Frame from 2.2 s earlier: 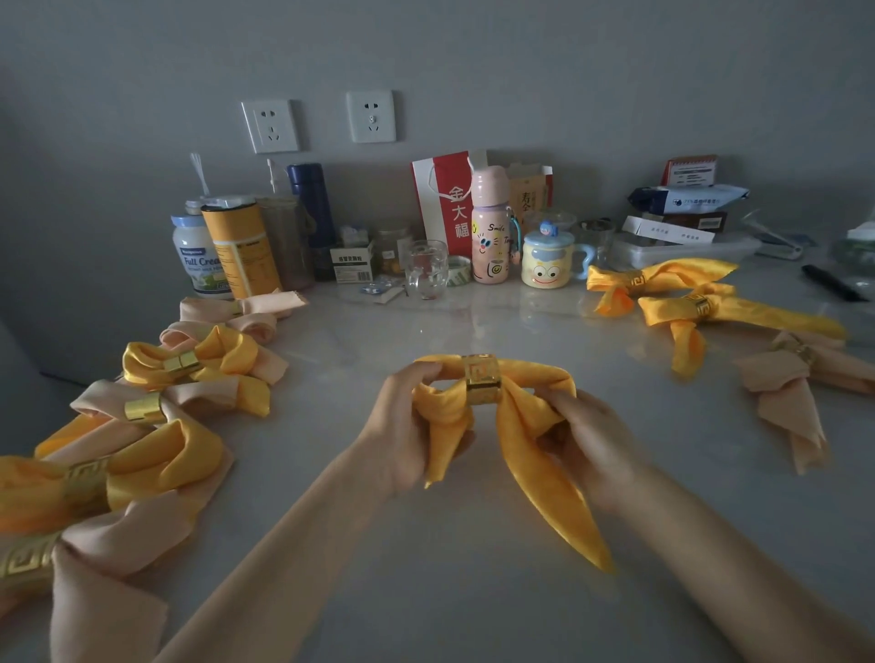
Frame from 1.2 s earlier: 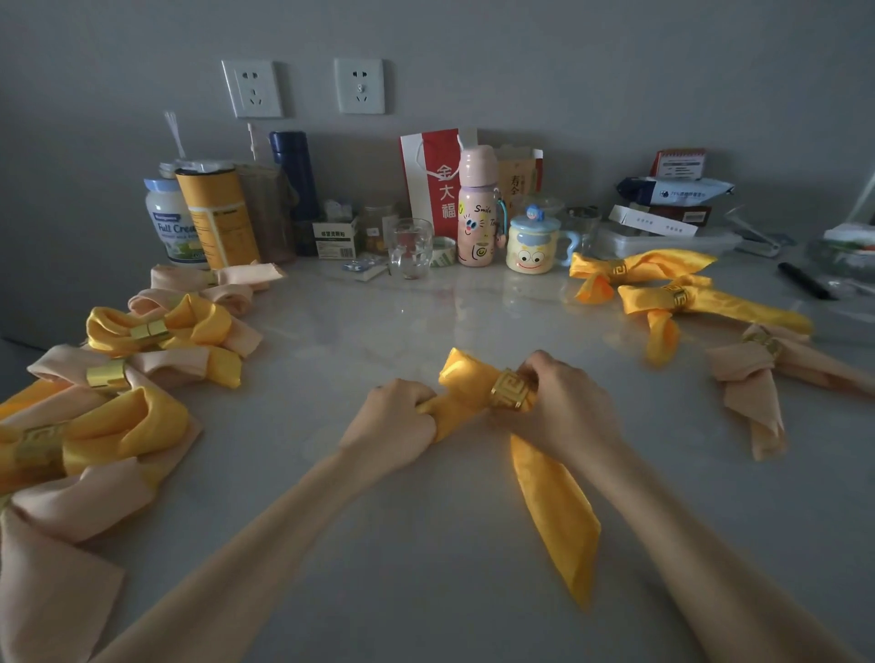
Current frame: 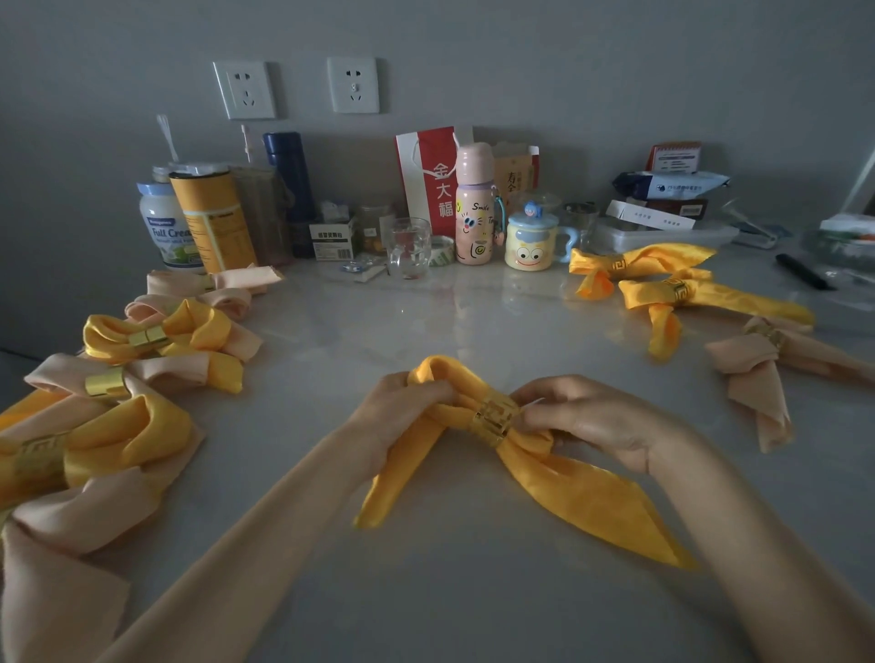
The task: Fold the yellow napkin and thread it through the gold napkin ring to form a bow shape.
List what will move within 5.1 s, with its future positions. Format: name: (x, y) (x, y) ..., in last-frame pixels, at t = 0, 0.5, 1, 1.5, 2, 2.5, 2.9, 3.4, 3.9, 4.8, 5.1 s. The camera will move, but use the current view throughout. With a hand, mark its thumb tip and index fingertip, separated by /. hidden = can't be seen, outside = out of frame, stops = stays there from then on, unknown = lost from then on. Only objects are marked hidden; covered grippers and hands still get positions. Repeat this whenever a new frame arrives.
yellow napkin bow with gold ring: (494, 421) (501, 399) (481, 387) (474, 439) (481, 389) (479, 392) (462, 397) (457, 400) (456, 396) (440, 414) (419, 434)
left hand: (461, 393)/(458, 400) (445, 403)/(458, 392) (432, 406)/(442, 404) (442, 425)/(432, 440) (419, 399)/(418, 398) (455, 392)/(460, 364) (415, 378)/(423, 382) (394, 382)/(370, 390) (440, 433)/(434, 418) (489, 549)/(505, 531) (402, 380)/(395, 418)
right hand: (508, 422)/(498, 411) (535, 383)/(521, 368) (539, 352)/(510, 334) (504, 408)/(494, 395) (519, 387)/(537, 366) (505, 390)/(500, 372) (535, 384)/(538, 362) (480, 402)/(498, 414) (454, 398)/(484, 432) (416, 430)/(458, 418) (418, 477)/(437, 442)

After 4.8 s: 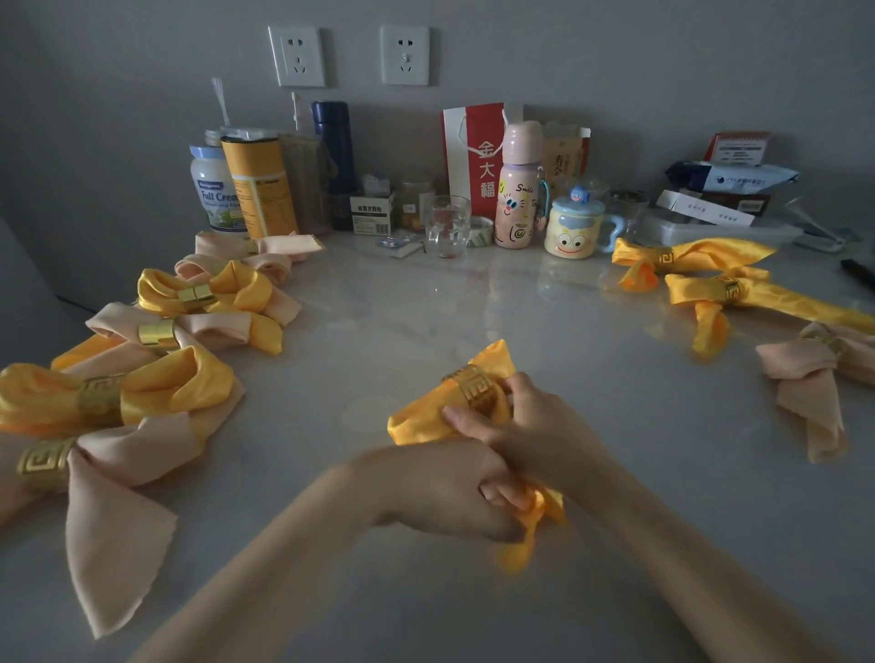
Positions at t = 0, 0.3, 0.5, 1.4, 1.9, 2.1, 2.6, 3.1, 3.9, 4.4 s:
yellow napkin bow with gold ring: (472, 391) (449, 409) (439, 409) (429, 413) (430, 435) (466, 388) (462, 420) (465, 393) (528, 326) (453, 352)
left hand: (514, 526)/(529, 511) (437, 355)/(427, 391) (448, 361)/(438, 406) (441, 332)/(414, 354) (424, 312)/(424, 339) (485, 377)/(468, 398) (448, 401)/(460, 431) (471, 362)/(476, 402) (495, 391)/(507, 366) (462, 341)/(476, 358)
right hand: (447, 404)/(488, 398) (446, 450)/(466, 419) (457, 433)/(449, 425) (445, 392)/(433, 429) (428, 410)/(436, 452) (476, 358)/(471, 429) (446, 473)/(445, 418) (462, 412)/(482, 409) (526, 340)/(534, 359) (485, 357)/(489, 411)

